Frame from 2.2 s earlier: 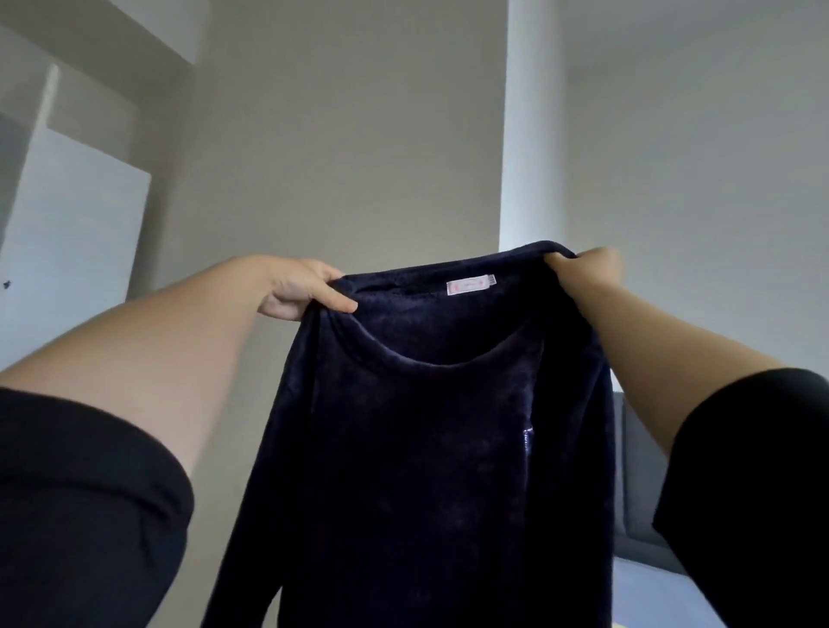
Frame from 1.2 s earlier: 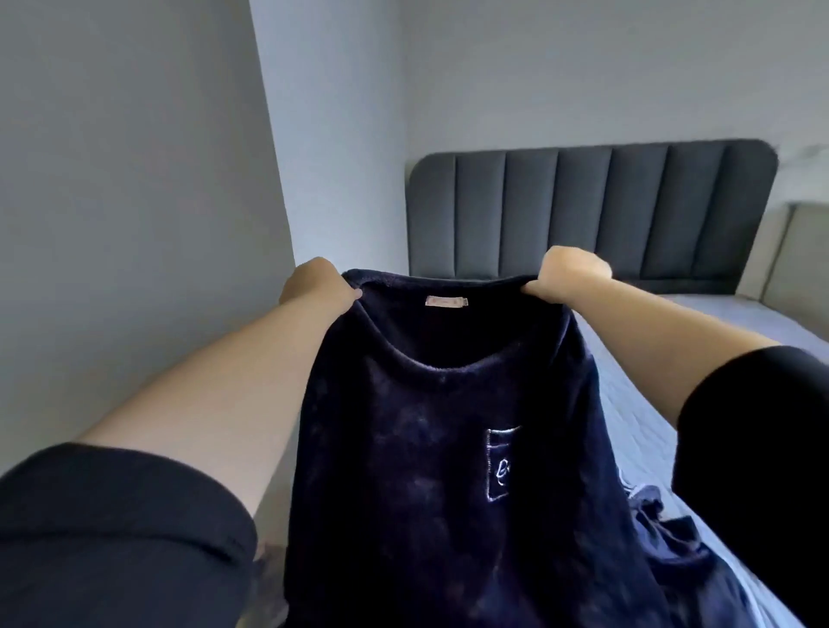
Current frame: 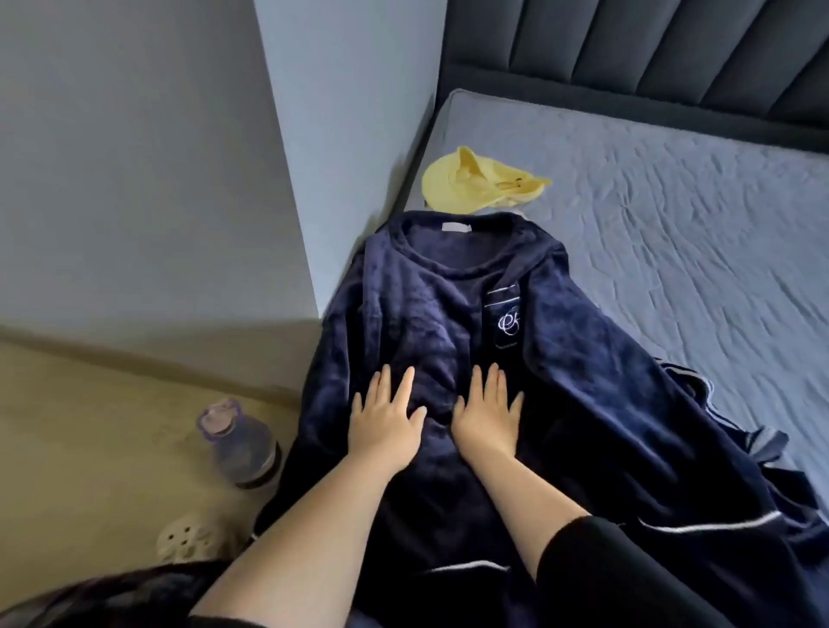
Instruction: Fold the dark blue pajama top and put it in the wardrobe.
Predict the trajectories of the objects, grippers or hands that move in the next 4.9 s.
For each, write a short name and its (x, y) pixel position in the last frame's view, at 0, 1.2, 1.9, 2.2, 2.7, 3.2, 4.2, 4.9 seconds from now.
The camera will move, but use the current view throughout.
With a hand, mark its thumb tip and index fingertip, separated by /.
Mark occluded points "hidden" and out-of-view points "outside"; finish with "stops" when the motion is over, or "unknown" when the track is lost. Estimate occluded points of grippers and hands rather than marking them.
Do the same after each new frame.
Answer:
dark blue pajama top: (453, 395) (439, 415) (435, 464) (435, 450) (436, 461) (437, 449) (467, 434) (472, 431)
left hand: (421, 402)/(406, 362) (367, 483)/(365, 453) (239, 526)/(253, 526) (304, 540)/(259, 497) (300, 535)/outside (309, 558)/(282, 504) (484, 593)/(534, 533) (483, 616)/(515, 552)
right hand: (460, 398)/(480, 366) (421, 423)/(437, 395) (475, 545)/(455, 524) outside/(399, 505) (487, 554)/(464, 548) outside/(457, 517) (642, 544)/(663, 506) (612, 621)/(599, 518)

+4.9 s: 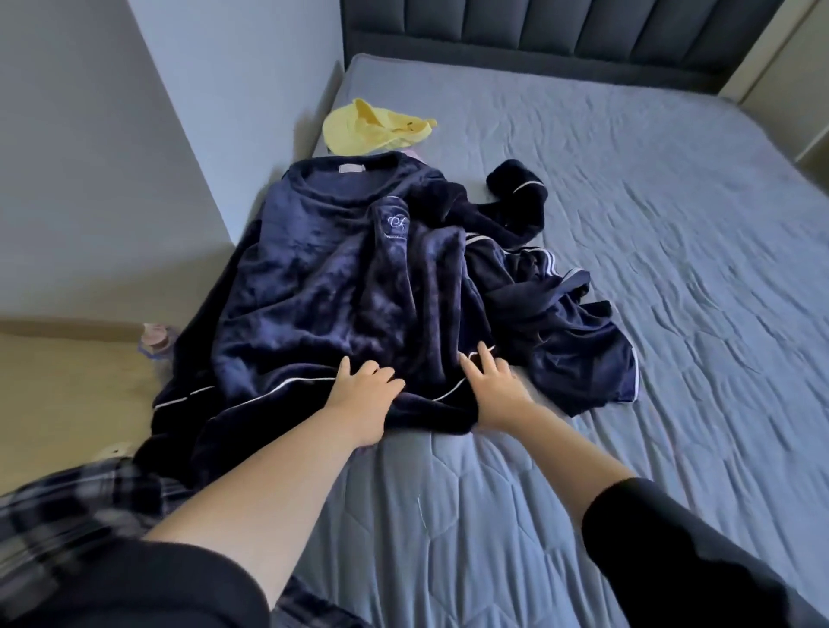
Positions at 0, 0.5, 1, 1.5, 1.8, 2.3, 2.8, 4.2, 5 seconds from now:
dark blue pajama top: (356, 298) (364, 295) (360, 303) (364, 320) (371, 317) (366, 318) (365, 324) (353, 323) (366, 320)
left hand: (372, 420)/(398, 380) (387, 379)/(402, 326) (322, 424)/(364, 368) (279, 387)/(307, 378) (227, 409)/(178, 377) (82, 358)/(66, 344) (244, 336)/(245, 353) (262, 361)/(277, 341) (365, 356)/(365, 344)
right hand: (475, 418)/(465, 354) (549, 366)/(543, 350) (498, 389)/(484, 380) (400, 373)/(391, 361) (346, 402)/(351, 361) (345, 397)/(348, 360) (383, 331)/(376, 334) (437, 340)/(426, 352) (496, 357)/(506, 325)

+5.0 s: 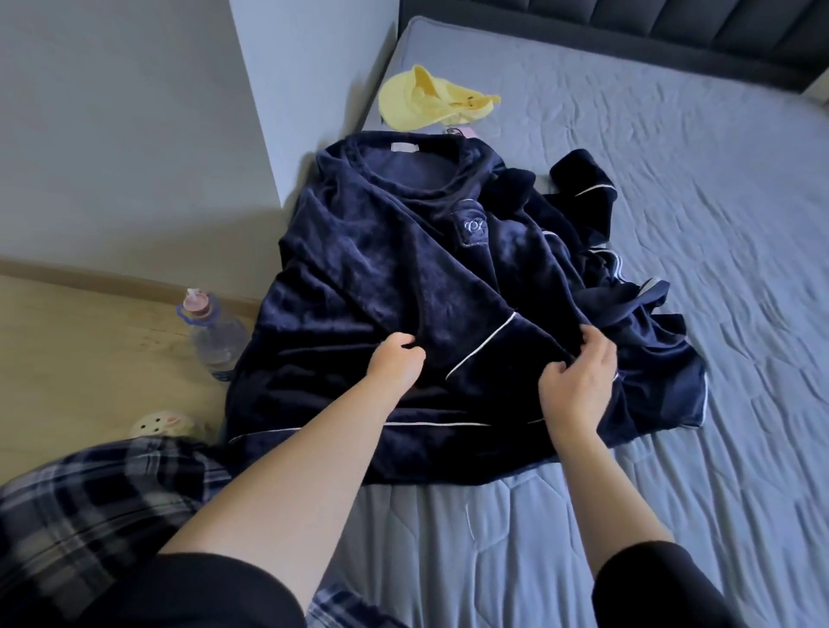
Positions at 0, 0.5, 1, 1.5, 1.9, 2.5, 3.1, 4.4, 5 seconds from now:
left hand: (418, 349)/(417, 335) (487, 320)/(461, 274) (487, 337)/(460, 290) (485, 332)/(465, 290) unknown
right hand: (559, 365)/(574, 331) (537, 283)/(521, 284) (587, 219)/(589, 209) (555, 194)/(555, 189) (440, 298)/(452, 317) (474, 276)/(466, 268) (398, 353)/(394, 359) (429, 482)/(436, 433) (483, 408)/(468, 412)

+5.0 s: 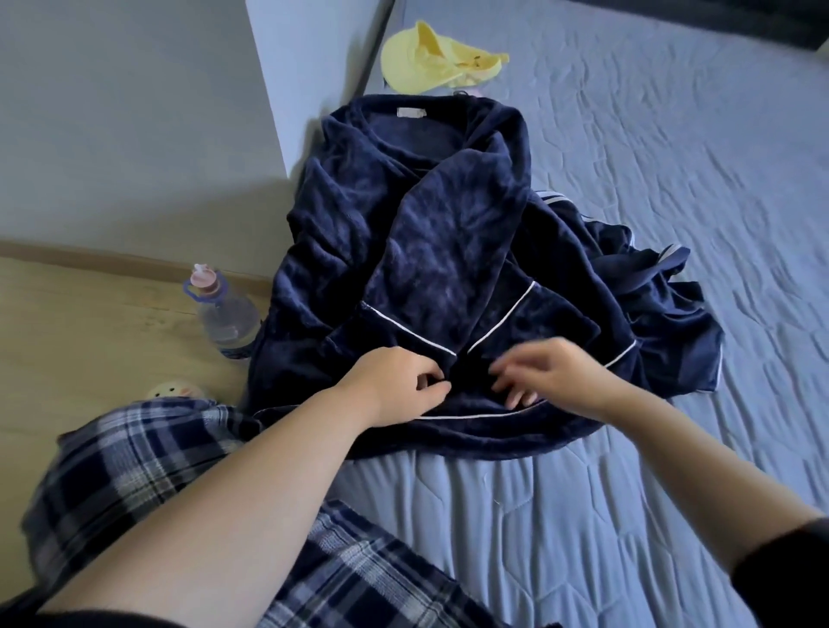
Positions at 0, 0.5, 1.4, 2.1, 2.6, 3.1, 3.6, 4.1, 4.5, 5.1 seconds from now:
dark blue pajama top: (434, 278) (434, 282) (429, 286) (421, 284) (420, 271) (424, 270) (429, 276) (437, 299) (446, 307) (443, 322)
left hand: (446, 384)/(438, 389) (460, 421)/(474, 365) (395, 307)/(394, 282) (391, 214)/(373, 189) (397, 219)/(366, 191) (399, 222)/(367, 192) (370, 225)/(367, 199) (357, 262)/(373, 208) (321, 269)/(329, 249) (319, 295)/(333, 295)
right hand: (507, 377)/(493, 382) (604, 324)/(604, 337) (439, 253)/(445, 217) (422, 198)/(427, 200) (393, 132)/(395, 98) (382, 136)/(385, 128) (402, 150)/(397, 135) (398, 243)/(387, 220) (533, 217)/(521, 210) (513, 296)/(514, 274)

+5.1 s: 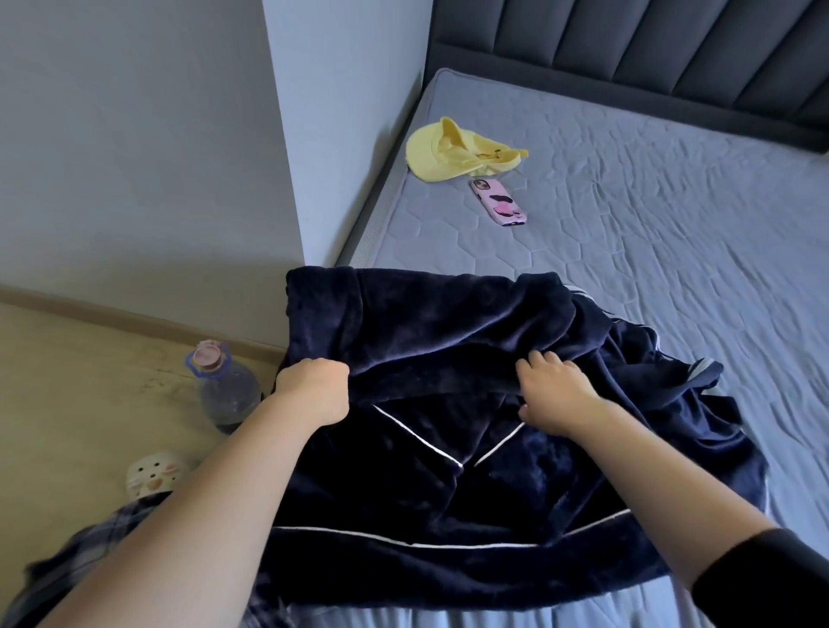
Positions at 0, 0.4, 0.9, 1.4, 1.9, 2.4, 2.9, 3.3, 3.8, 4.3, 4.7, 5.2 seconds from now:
dark blue pajama top: (453, 427) (458, 430) (452, 424) (448, 412) (449, 407) (443, 389) (455, 401) (452, 431) (453, 432) (454, 429) (450, 427) (441, 427)
left hand: (323, 390)/(337, 390) (356, 372)/(342, 393) (419, 327)/(421, 284) (340, 322)/(318, 288) (398, 328)/(404, 254) (348, 242)/(358, 242) (369, 383)/(388, 358) (377, 488)/(383, 475) (443, 439)/(442, 385) (399, 427)/(393, 374) (354, 394)/(335, 354) (308, 390)/(267, 373)
right hand: (530, 402)/(532, 376) (541, 295)/(540, 301) (480, 320)/(486, 286) (502, 275)/(517, 253) (483, 337)/(459, 314) (509, 252)/(511, 242) (545, 371)/(533, 352) (560, 492)/(539, 470) (527, 404)/(520, 380) (626, 385)/(620, 408) (615, 389)/(644, 339) (560, 397)/(577, 367)

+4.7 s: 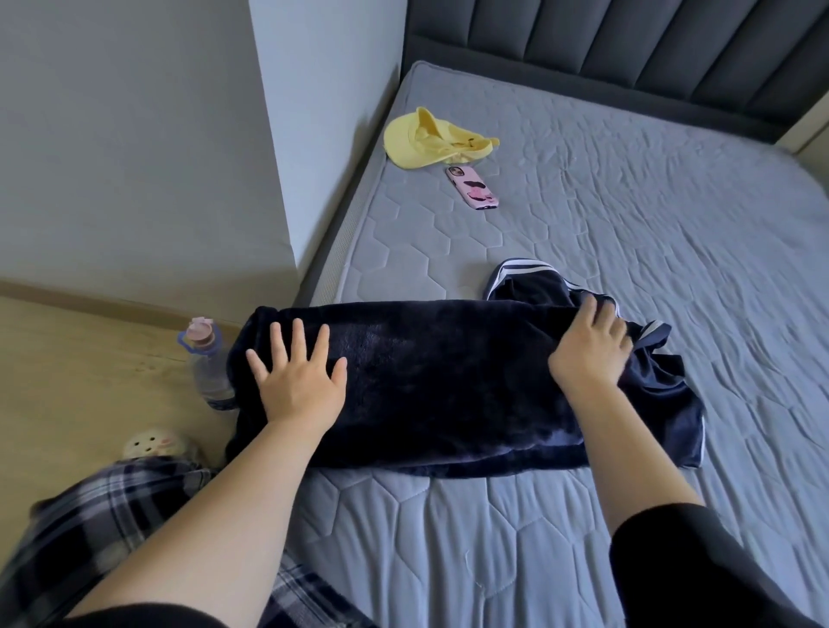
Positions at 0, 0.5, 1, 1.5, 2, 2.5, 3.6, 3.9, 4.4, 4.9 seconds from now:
dark blue pajama top: (427, 383) (420, 386) (427, 392) (391, 372) (363, 387) (423, 370) (449, 375) (445, 378) (441, 386) (439, 385)
left hand: (340, 357)/(321, 323) (297, 356)/(258, 342) (307, 352)/(271, 364) (221, 300)/(213, 294) (287, 269)/(275, 276) (422, 305)/(433, 299) (430, 327)/(419, 281) (437, 350)/(423, 299) (438, 357)/(426, 309) (419, 353)/(414, 310)
right hand: (571, 346)/(595, 301) (524, 355)/(541, 330) (412, 359)/(425, 338) (374, 307)/(374, 309) (382, 297)/(356, 315) (452, 305)/(434, 317) (494, 328)/(500, 324) (465, 305)/(464, 277) (483, 336)/(511, 353) (490, 352)/(481, 373)

